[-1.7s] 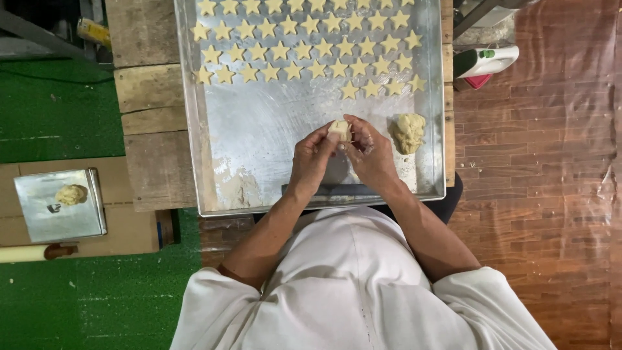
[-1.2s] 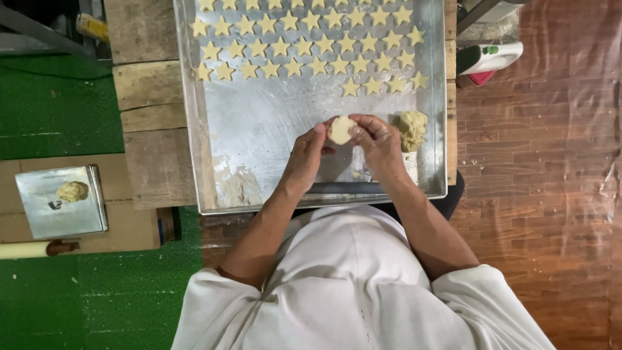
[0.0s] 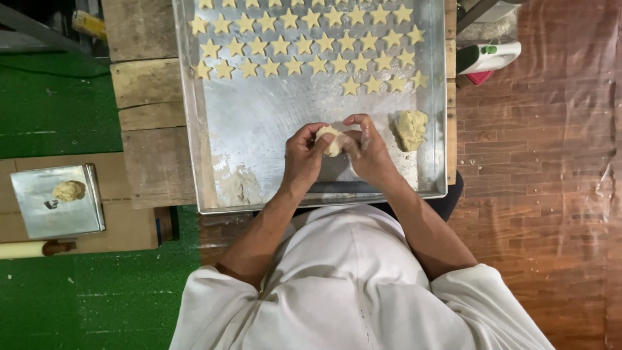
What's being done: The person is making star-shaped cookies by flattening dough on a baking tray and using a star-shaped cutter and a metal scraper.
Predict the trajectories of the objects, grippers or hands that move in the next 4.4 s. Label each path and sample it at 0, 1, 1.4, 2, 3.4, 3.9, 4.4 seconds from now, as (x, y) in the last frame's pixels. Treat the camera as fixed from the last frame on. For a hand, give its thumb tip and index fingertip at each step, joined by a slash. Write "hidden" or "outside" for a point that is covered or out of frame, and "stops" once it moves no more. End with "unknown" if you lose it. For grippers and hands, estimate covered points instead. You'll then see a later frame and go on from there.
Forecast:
gray pipe rolling pin: (342, 188) (341, 186) (336, 176) (316, 140) (319, 119) (320, 132) (320, 140)
left hand: (330, 134)/(329, 127) (308, 194)/(306, 186) (288, 187)/(287, 181) (284, 149)/(288, 139) (290, 106)/(288, 81) (300, 131)/(291, 105) (304, 148)/(314, 124)
right hand: (343, 137)/(348, 124) (376, 186)/(378, 174) (389, 165)/(391, 158) (351, 133)/(354, 134) (348, 97)/(350, 59) (346, 113)/(347, 80) (346, 124)/(346, 95)

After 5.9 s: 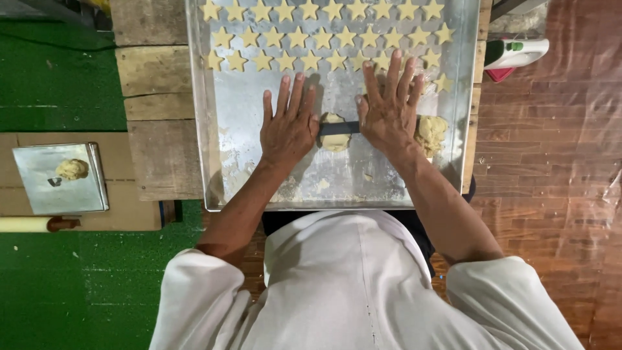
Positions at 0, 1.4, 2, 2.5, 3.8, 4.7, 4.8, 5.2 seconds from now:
gray pipe rolling pin: (338, 128) (336, 132) (332, 149) (494, 135) (333, 147) (329, 126) (330, 131) (333, 142)
left hand: (315, 115)/(312, 86) (314, 121)/(308, 89) (300, 131)/(300, 115) (335, 127)/(333, 119) (308, 150)/(293, 145) (297, 110)/(296, 82) (300, 118)/(297, 91) (308, 139)/(299, 114)
right hand: (361, 98)/(369, 61) (357, 102)/(365, 69) (372, 153)/(367, 140) (476, 172)/(482, 163) (355, 152)/(356, 119) (357, 99)/(358, 59) (358, 108)/(360, 70) (359, 128)/(362, 98)

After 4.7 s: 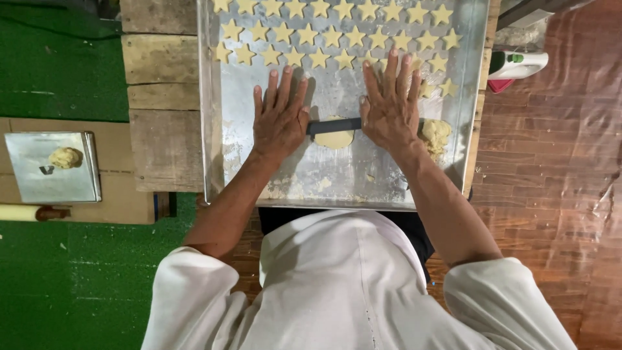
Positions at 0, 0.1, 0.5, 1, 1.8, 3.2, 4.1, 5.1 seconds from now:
small piece of dough: (333, 133) (333, 133) (333, 133) (333, 133) (333, 133) (333, 133) (337, 136) (337, 114)
gray pipe rolling pin: (335, 125) (336, 131) (338, 143) (337, 138) (336, 136) (338, 146) (347, 171) (341, 174)
left hand: (304, 108)/(304, 79) (307, 117)/(305, 89) (313, 138)/(305, 112) (310, 125)/(305, 97) (306, 119)/(303, 89) (314, 140)/(307, 114) (333, 125)/(335, 113) (327, 116)/(331, 116)
right hand: (364, 100)/(368, 61) (365, 109)/(369, 71) (365, 129)/(369, 99) (364, 117)/(367, 85) (364, 115)/(367, 85) (363, 139)/(366, 111) (398, 165)/(402, 148) (348, 119)/(345, 115)

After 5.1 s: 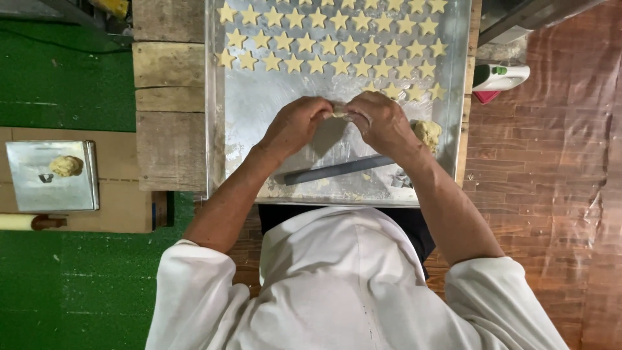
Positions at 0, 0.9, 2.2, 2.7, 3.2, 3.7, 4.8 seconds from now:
small piece of dough: (338, 110) (335, 135) stops
gray pipe rolling pin: (342, 168) (334, 139) (349, 167) (355, 173) (346, 170) stops
metal star-shaped cookie cutter: (401, 180) (401, 180) (401, 180) (413, 178) (358, 133) (339, 128) (337, 129)
left hand: (329, 112)/(332, 112) (305, 145)/(303, 124) (305, 175)/(314, 162) (315, 183)/(315, 166) (323, 154)/(322, 140) (330, 130)/(334, 125) (321, 135)/(326, 131)
right hand: (348, 116)/(345, 112) (361, 140)/(359, 134) (419, 183)/(420, 169) (417, 185)/(415, 173) (363, 144)/(364, 132) (342, 139)/(346, 124) (338, 135)/(347, 114)

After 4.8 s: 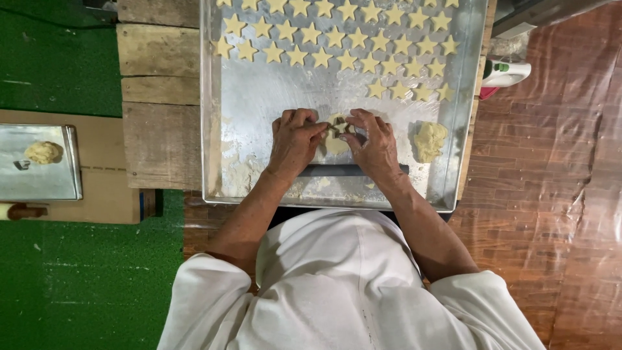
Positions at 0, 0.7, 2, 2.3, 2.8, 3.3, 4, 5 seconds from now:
gray pipe rolling pin: (347, 170) (344, 169) (346, 164) (347, 164) (344, 165) (348, 134) (347, 124) (345, 112)
left hand: (322, 133)/(327, 129) (308, 182)/(308, 166) (327, 132)/(329, 132) (325, 130)/(329, 133) (314, 126)/(317, 119) (314, 132)/(309, 126) (314, 115)/(301, 122) (309, 89)/(301, 96)
right hand: (341, 135)/(351, 114) (367, 179)/(371, 159) (370, 171)/(370, 159) (371, 172)/(371, 159) (372, 171)/(372, 159) (377, 143)/(376, 132) (382, 125)/(374, 120) (373, 119)/(373, 109)

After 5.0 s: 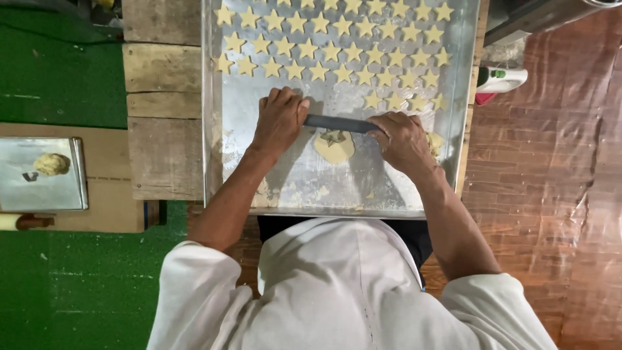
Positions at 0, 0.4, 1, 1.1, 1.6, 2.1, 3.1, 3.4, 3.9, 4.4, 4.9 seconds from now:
gray pipe rolling pin: (342, 123) (351, 126) (346, 144) (345, 143) (341, 132) (345, 196) stops
metal star-shaped cookie cutter: (333, 137) (333, 137) (333, 137) (333, 137) (333, 137) (331, 137) (343, 152) (342, 150) stops
left hand: (307, 102)/(299, 109) (299, 116)/(302, 109) (313, 130)/(306, 113) (311, 128)/(305, 110) (309, 108)/(311, 87) (316, 144)/(318, 133) (335, 156)/(335, 160) (333, 157)/(335, 158) (328, 152)/(329, 161) (333, 153)/(329, 161) (312, 206)/(308, 189)
right hand: (369, 130)/(369, 121) (390, 147)/(390, 135) (371, 152)/(369, 142) (372, 150)/(369, 142) (378, 139)/(368, 130) (374, 201)/(372, 190) (357, 165)/(358, 155) (354, 161)/(355, 154) (354, 153)/(352, 150) (357, 151)/(354, 148) (367, 202)/(370, 187)

